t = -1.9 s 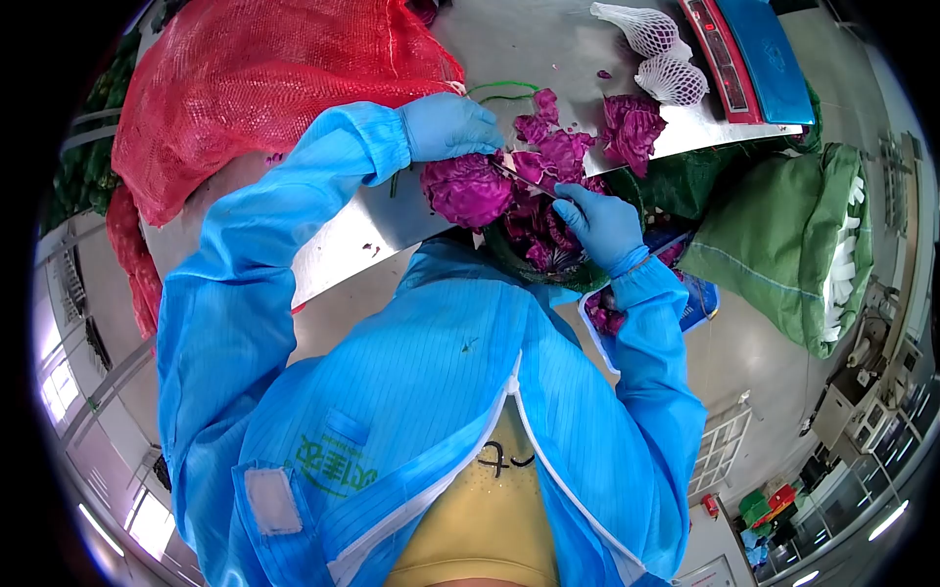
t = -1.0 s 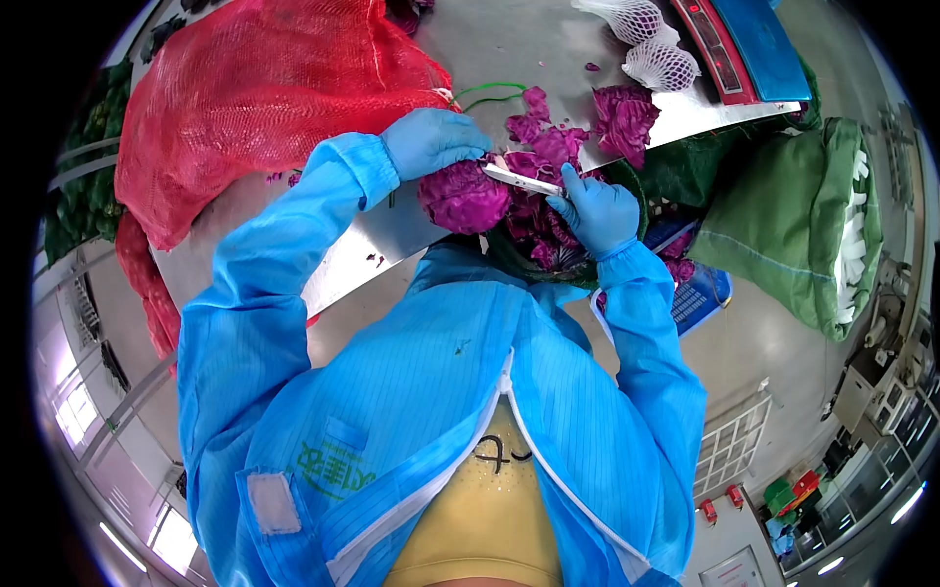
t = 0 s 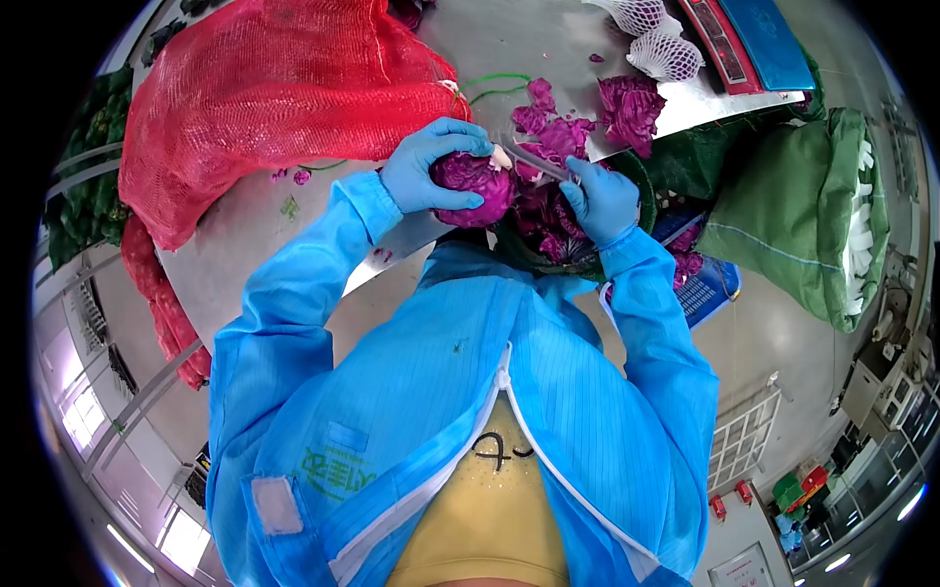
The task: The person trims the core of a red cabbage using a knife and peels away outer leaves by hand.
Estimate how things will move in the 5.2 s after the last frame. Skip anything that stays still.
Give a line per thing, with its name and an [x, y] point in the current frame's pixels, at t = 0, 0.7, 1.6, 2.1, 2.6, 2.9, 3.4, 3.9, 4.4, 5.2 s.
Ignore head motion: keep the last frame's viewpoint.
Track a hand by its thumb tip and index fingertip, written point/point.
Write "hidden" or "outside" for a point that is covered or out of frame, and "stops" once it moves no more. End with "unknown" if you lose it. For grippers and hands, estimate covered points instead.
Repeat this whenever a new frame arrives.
small steel knife: [552, 169] [508, 138] [483, 134] [531, 101] [478, 117] [483, 127] [488, 118] [491, 122] [480, 137] [516, 98]
left hand: [474, 203]/[490, 148] [472, 201]/[474, 113] [478, 192]/[487, 135] [474, 187]/[479, 134] [476, 196]/[472, 123] [479, 194]/[480, 124] [481, 196]/[491, 137] [475, 194]/[484, 139] [474, 193]/[481, 131] [479, 184]/[483, 132]
right hand: [553, 190]/[570, 161] [484, 167]/[492, 139] [498, 153]/[499, 138] [507, 137]/[523, 123] [491, 156]/[497, 137] [490, 148]/[502, 140] [498, 158]/[505, 135] [495, 152]/[506, 144] [495, 151]/[497, 128] [494, 145]/[509, 132]

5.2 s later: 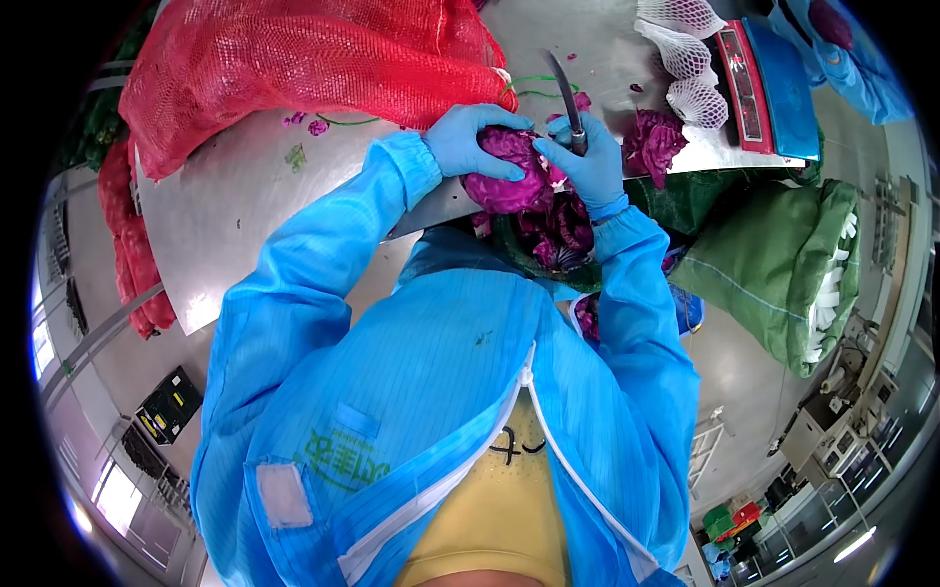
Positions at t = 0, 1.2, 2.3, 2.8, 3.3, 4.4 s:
red cabbage head: [504, 170] [504, 168] [502, 167] [502, 168] [512, 179] [516, 185]
small steel knife: [570, 106] [562, 105] [565, 101] [583, 117] [545, 116] [583, 128]
left hand: [514, 176]/[526, 128] [511, 172]/[523, 125] [508, 170]/[525, 126] [508, 173]/[522, 127] [518, 205]/[523, 136] [529, 213]/[525, 152]
right hand: [538, 143]/[552, 135] [553, 141]/[566, 135] [545, 134]/[546, 130] [558, 146]/[559, 140] [531, 165]/[547, 149] [567, 159]/[572, 152]

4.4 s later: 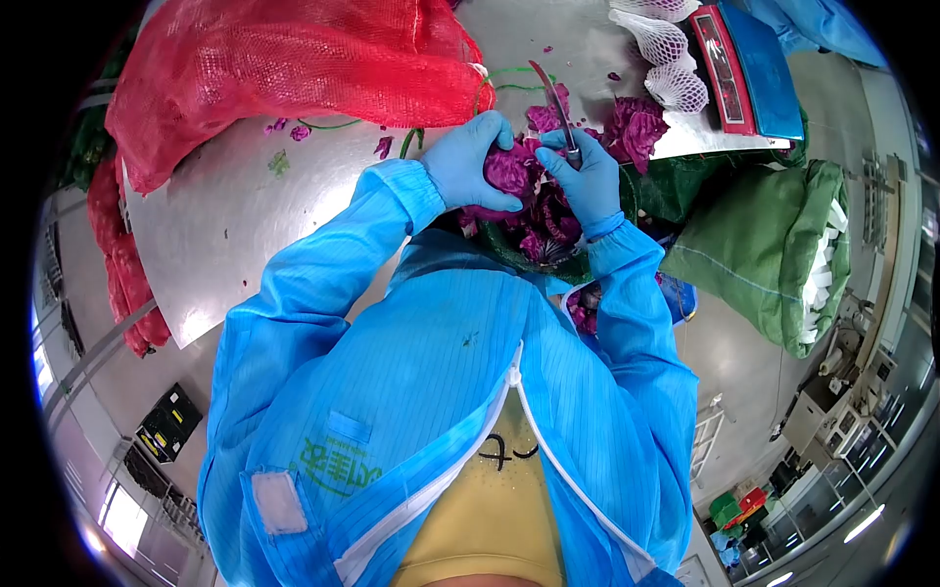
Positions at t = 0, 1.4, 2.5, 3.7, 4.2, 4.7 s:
small steel knife: [561, 117] [568, 196] [557, 195] [574, 152] [538, 158] [565, 153]
left hand: [511, 205]/[504, 144] [494, 208]/[509, 162] [491, 206]/[508, 162] [489, 195]/[507, 153] [488, 186]/[508, 146] [486, 174]/[502, 131]
right hand: [546, 148]/[552, 142] [576, 211]/[593, 203] [567, 210]/[591, 207] [541, 186]/[562, 167] [515, 158]/[531, 145] [553, 180]/[559, 174]

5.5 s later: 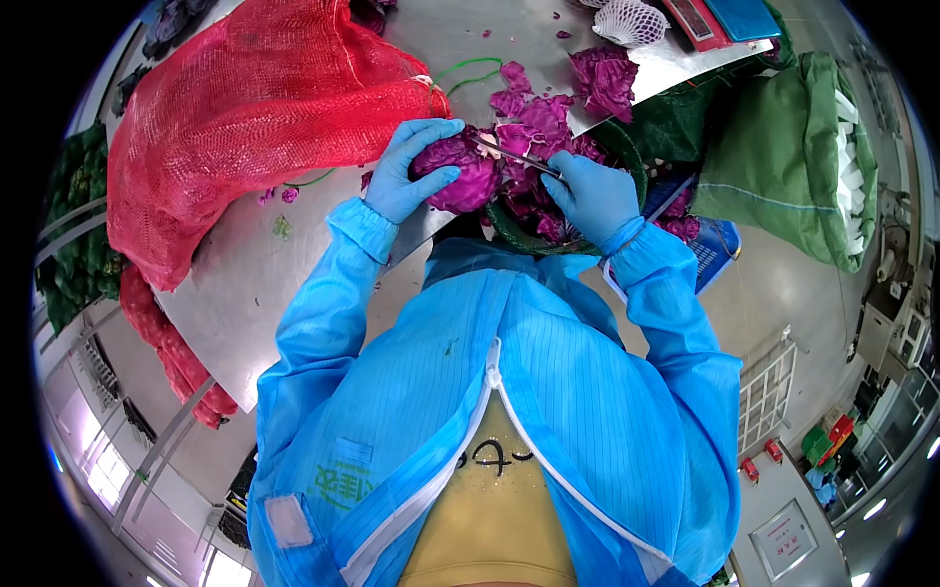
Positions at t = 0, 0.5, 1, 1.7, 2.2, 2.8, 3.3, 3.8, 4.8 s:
small steel knife: [532, 163] [537, 142] [455, 110] [436, 146] [534, 124] [509, 136] [522, 163] [525, 160] [507, 169]
right hand: [547, 182]/[556, 170] [545, 160]/[558, 143] [475, 138]/[481, 122] [476, 138]/[475, 127] [501, 132]/[507, 120] [515, 174]/[527, 161] [533, 192]/[544, 180] [532, 186]/[542, 169] [509, 198]/[517, 198]

